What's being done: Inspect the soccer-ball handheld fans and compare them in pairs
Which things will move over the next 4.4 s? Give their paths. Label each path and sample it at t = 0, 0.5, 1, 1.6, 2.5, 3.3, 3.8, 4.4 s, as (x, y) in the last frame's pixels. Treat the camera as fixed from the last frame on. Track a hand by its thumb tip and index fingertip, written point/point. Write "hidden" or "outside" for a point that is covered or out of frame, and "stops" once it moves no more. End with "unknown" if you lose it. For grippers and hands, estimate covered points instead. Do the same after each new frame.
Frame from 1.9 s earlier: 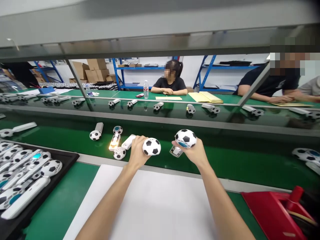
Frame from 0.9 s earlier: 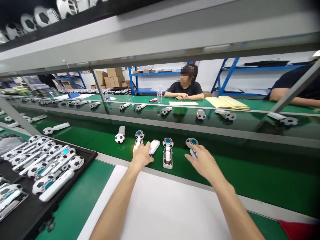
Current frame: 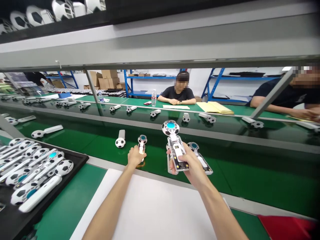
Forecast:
soccer-ball handheld fan: (175, 147) (187, 146) (190, 144) (192, 143) (192, 143) (191, 142) (199, 137) (197, 145)
soccer-ball handheld fan: (142, 148) (149, 139) (161, 137) (162, 139) (162, 140) (164, 141) (166, 143) (170, 144)
left hand: (144, 155)/(140, 150) (152, 144)/(150, 140) (161, 144)/(157, 130) (162, 147)/(158, 130) (163, 147)/(160, 133) (162, 151)/(165, 137) (159, 152)/(167, 140) (171, 159)/(166, 134)
right hand: (178, 156)/(173, 141) (182, 162)/(176, 139) (187, 158)/(182, 137) (185, 156)/(186, 134) (185, 154)/(186, 134) (184, 153)/(189, 133) (184, 154)/(200, 130) (190, 156)/(190, 133)

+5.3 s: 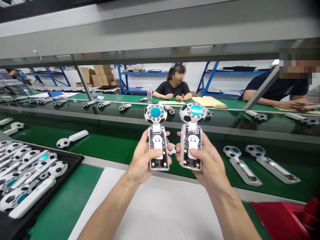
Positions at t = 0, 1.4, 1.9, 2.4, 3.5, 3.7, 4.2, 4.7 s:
soccer-ball handheld fan: (192, 137) hidden (180, 144) (182, 140) (187, 143) (161, 145) (147, 150) (148, 151)
soccer-ball handheld fan: (157, 137) (149, 143) (149, 139) hidden (154, 148) (174, 152) stops
left hand: (165, 149)/(162, 130) (152, 141)/(147, 137) (152, 141)/(148, 137) unknown

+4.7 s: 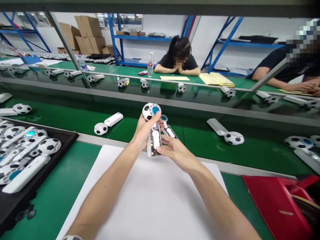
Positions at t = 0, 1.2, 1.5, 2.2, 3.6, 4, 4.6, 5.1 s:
soccer-ball handheld fan: (226, 131) (242, 135) (235, 129) (198, 101) (210, 107) (211, 108) (211, 109) (206, 110)
soccer-ball handheld fan: (109, 123) (126, 115) (134, 121) (142, 106) (163, 103) (166, 104) (164, 104) (167, 106)
left hand: (162, 110)/(159, 116) (130, 113)/(124, 109) (132, 118)/(128, 115) (137, 108)/(143, 109) (174, 122)/(159, 91) (177, 124)/(162, 94) (177, 124)/(162, 94) (177, 123)/(165, 97)
right hand: (157, 147)/(151, 138) (233, 125)/(238, 126) unknown

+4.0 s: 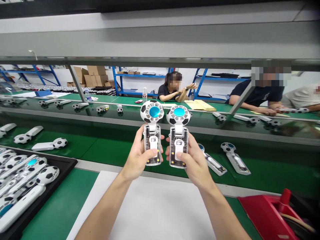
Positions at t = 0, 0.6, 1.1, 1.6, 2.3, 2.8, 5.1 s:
soccer-ball handheld fan: (178, 137) (179, 137) (177, 137) (177, 137) (184, 138) (185, 138) (180, 148)
soccer-ball handheld fan: (152, 133) (151, 134) (153, 135) (153, 136) (152, 139) (156, 142) hidden
left hand: (159, 148)/(150, 125) (160, 148)/(150, 126) (160, 147)/(152, 127) (161, 148)/(152, 128) (154, 142)/(152, 134) (159, 149)/(155, 134) unknown
right hand: (176, 150)/(177, 129) (175, 149)/(176, 128) (174, 148)/(177, 128) (176, 148)/(177, 128) (178, 147)/(186, 135) (178, 148)/(187, 135) (172, 146)/(175, 144)

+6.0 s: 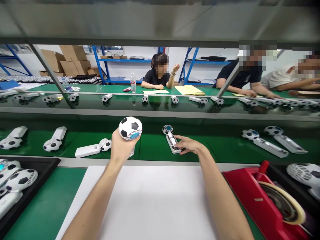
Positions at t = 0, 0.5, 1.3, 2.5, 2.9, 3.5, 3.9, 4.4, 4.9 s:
soccer-ball handheld fan: (171, 139) (212, 140) stops
soccer-ball handheld fan: (130, 133) (128, 135) (126, 138) (155, 135) (221, 142) stops
soccer-ball handheld fan: (93, 149) (93, 149) (93, 149) (129, 144) (137, 144) (183, 131) (198, 130) (212, 125) (229, 112)
soccer-ball handheld fan: (55, 139) (55, 139) (55, 139) (55, 139) (55, 139) (96, 139) (99, 139) (91, 167) (150, 121)
left hand: (142, 132)/(136, 132) (141, 129)/(136, 131) (140, 128)/(136, 135) (142, 137)/(138, 128) (125, 121)/(137, 122) (112, 127)/(104, 124) (105, 126)/(102, 120) (92, 171)/(92, 163) (151, 138)/(148, 122)
right hand: (173, 145)/(173, 136) (159, 145)/(158, 135) (138, 154)/(135, 153) (150, 147)/(152, 134) (140, 149)/(138, 145) (170, 128)/(166, 129) (185, 131)/(173, 122) (194, 132)/(179, 118) (195, 129)/(190, 109)

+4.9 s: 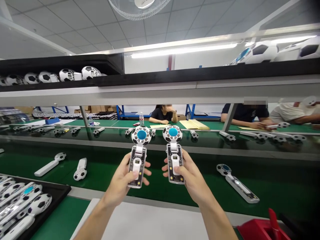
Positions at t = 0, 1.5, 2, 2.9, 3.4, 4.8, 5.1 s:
soccer-ball handheld fan: (174, 155) (163, 157) (163, 156) (161, 158) (162, 158) (163, 168) (166, 163)
soccer-ball handheld fan: (138, 157) (132, 157) (133, 157) (134, 159) (134, 159) (130, 160) (129, 165)
left hand: (140, 168)/(141, 157) (142, 167)/(141, 152) (143, 167)/(142, 153) (144, 169)/(144, 154) (144, 169)/(144, 155) (146, 167)/(142, 166) (136, 160)/(131, 160)
right hand: (173, 164)/(173, 148) (159, 167)/(161, 149) (159, 168)/(161, 149) (157, 167)/(159, 149) (158, 167)/(160, 148) (155, 163)/(159, 160) (156, 161)/(162, 158)

